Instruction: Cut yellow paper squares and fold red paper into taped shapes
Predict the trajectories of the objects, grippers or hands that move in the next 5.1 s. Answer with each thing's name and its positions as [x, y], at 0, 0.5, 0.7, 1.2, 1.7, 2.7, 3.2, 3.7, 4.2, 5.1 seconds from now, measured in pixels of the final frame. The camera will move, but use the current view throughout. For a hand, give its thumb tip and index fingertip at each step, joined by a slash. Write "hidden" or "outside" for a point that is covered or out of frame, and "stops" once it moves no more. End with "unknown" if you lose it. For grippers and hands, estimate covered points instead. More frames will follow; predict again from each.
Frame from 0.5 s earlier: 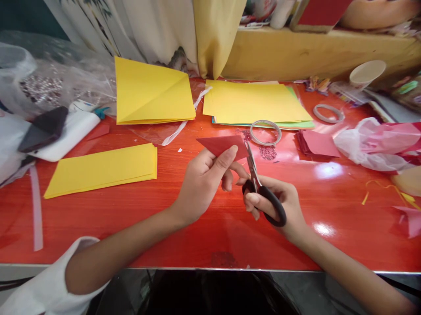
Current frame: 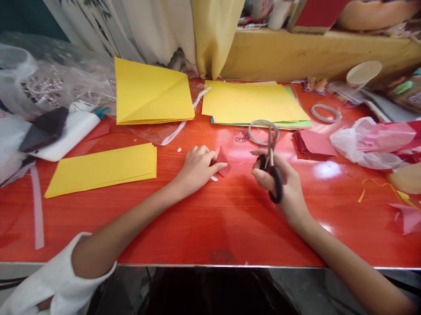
black-handled scissors: [271, 166] [253, 164] [251, 167] [259, 159] stops
thin roll of double-sided tape: [264, 133] [264, 133] [264, 133] [264, 133] [264, 133] [255, 139] [240, 144] [266, 163] [280, 154] [253, 159]
left hand: [226, 163]/[215, 167] [234, 154]/[233, 159] [235, 162]/[233, 169] [214, 150]/[211, 152] [218, 160]/[223, 149] [236, 155]/[234, 119] [221, 129]/[223, 125] [252, 173]/[268, 167] [247, 158]/[241, 166] [232, 149]/[240, 140]
right hand: [252, 171]/[252, 155] [250, 173]/[254, 146] [251, 175]/[252, 147] [260, 169]/[261, 153] [268, 157]/[266, 152] [281, 134]/[277, 147] [258, 157]/[249, 167] [246, 180]/[254, 190] [243, 169]/[256, 143] [248, 164]/[248, 153]

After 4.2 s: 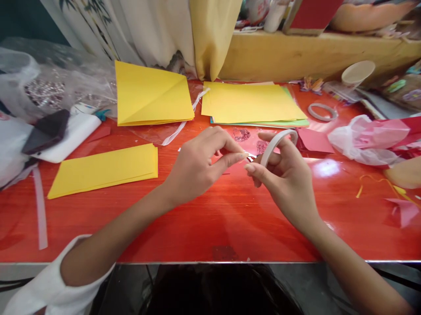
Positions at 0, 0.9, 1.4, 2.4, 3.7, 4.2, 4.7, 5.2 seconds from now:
thin roll of double-sided tape: [278, 151] [253, 157] [250, 161] [258, 159] [286, 157] stops
folded red paper with short tape pieces: [222, 162] [222, 162] [222, 162] [222, 162] [222, 162] [222, 162] [212, 168] [219, 163]
left hand: [246, 154]/[241, 163] [232, 147]/[240, 138] [238, 161]/[236, 162] [236, 168]/[233, 175] [207, 168]/[209, 170] [208, 161]/[212, 159] [209, 173]/[206, 165] [215, 165]/[213, 162]
right hand: [243, 166]/[255, 141] [247, 161]/[247, 152] [246, 166]/[240, 167] [245, 172]/[237, 172] [213, 176]/[214, 180] [217, 168]/[220, 175] [217, 170]/[222, 176] [217, 174]/[219, 181]

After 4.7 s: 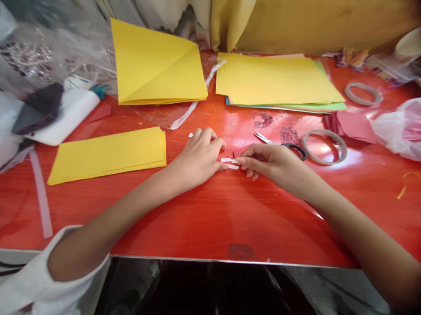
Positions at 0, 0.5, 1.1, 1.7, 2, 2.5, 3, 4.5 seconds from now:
red paper triangle with a long tape strip: [229, 166] [233, 160] [233, 158] [232, 159] [233, 158] [234, 159] [239, 159] [238, 158]
folded red paper with short tape pieces: [230, 157] [241, 152] [241, 150] [241, 150] [241, 150] [241, 151] [240, 151] hidden
white tape backing strip: [231, 166] [232, 159] [233, 158] [232, 158] [233, 159] [234, 159] [240, 159] hidden
left hand: [225, 163]/[220, 153] [233, 154]/[231, 151] [238, 152]/[235, 151] [235, 154]/[235, 151] [236, 162]/[237, 148] [233, 161]/[237, 149] [236, 160]/[242, 150] [227, 141]/[253, 151]
right hand: [237, 160]/[241, 167] [237, 165]/[237, 173] [236, 161]/[237, 169] [234, 161]/[238, 170] [236, 163]/[241, 172] [233, 163]/[248, 173] [244, 147]/[247, 167] [257, 147]/[249, 136]

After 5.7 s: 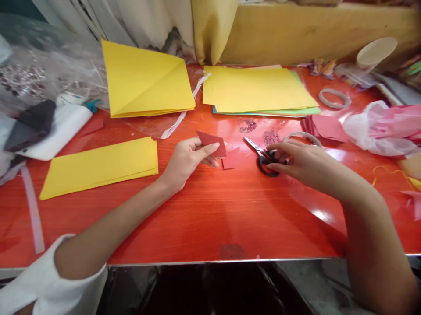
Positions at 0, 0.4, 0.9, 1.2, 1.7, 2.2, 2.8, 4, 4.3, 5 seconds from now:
black-handled scissors: [262, 157] [262, 151] [246, 168] [245, 169] [244, 169] [244, 169] [245, 169] [244, 169] [244, 169] [259, 143]
red paper triangle with a long tape strip: [213, 144] [211, 139] [213, 140] [215, 143] [218, 144] [220, 146] [221, 147] [220, 146] [220, 144] [224, 163]
left hand: [220, 144]/[222, 147] [213, 132]/[216, 140] [211, 132]/[216, 144] [213, 135]/[217, 147] [216, 136]/[214, 155] [218, 140]/[211, 165] [218, 142]/[212, 166] [217, 139]/[212, 165] [215, 138]/[212, 163] [224, 155]/[236, 159]
right hand: [268, 164]/[265, 152] [257, 166]/[246, 141] [242, 175]/[226, 165] [240, 175]/[226, 164] [244, 176]/[223, 165] [249, 175]/[223, 167] [251, 173]/[223, 170] [247, 177]/[230, 175] [255, 175]/[224, 167] [259, 148]/[257, 143]

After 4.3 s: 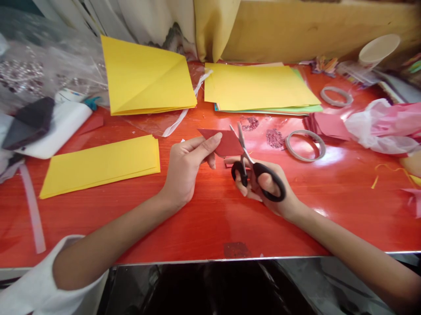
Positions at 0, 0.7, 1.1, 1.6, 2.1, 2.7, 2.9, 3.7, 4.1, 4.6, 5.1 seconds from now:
black-handled scissors: [250, 166] [262, 141] stops
red paper triangle with a long tape strip: [224, 142] [228, 161] [232, 154] [228, 163] [231, 149] [236, 148] [238, 147] [237, 151] [238, 153] stops
white tape backing strip: hidden [230, 162] [232, 153] [228, 163] [231, 149] [237, 146] [239, 145] [238, 149] [238, 152] stops
left hand: [220, 136]/[217, 161] [228, 152]/[242, 157] [218, 132]/[227, 134] [218, 147]/[228, 155] [227, 162]/[240, 155] [237, 167]/[238, 161] [237, 167]/[238, 163] [236, 169]/[238, 165] [237, 169]/[239, 166] [237, 170]/[239, 168] [237, 171]/[242, 168]
right hand: [261, 173]/[228, 165] [262, 146]/[260, 141] [246, 159]/[247, 173] [245, 165]/[243, 176] [247, 165]/[245, 172] stops

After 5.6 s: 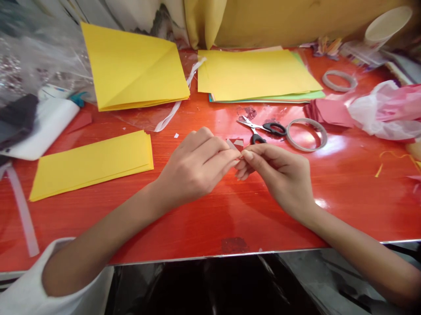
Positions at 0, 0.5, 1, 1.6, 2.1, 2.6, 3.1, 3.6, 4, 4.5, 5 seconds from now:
red paper triangle with a long tape strip: [234, 148] [234, 150] [236, 152] [235, 154] [229, 157] [222, 143] [216, 148] [220, 157] [220, 159] [223, 155] [232, 146]
white tape backing strip: [231, 145] [230, 147] hidden hidden [218, 134] [174, 99] hidden hidden hidden hidden hidden
left hand: [232, 162]/[236, 159] [230, 165]/[235, 163] [230, 162]/[232, 161] [230, 164]/[231, 161] [210, 128]/[214, 132] [163, 91]/[169, 97] [205, 122]/[203, 121] [217, 145]/[221, 145] [223, 149]/[226, 145] [227, 140]/[219, 143] [230, 160]/[233, 155]
right hand: [246, 155]/[240, 164] [242, 156]/[238, 165] [244, 156]/[237, 167] [239, 158]/[236, 166] [240, 155]/[238, 162] [240, 156]/[238, 165] [235, 161]/[234, 170] [232, 164]/[229, 172] [232, 165]/[230, 176] [236, 161]/[235, 174] [240, 165]/[236, 171]

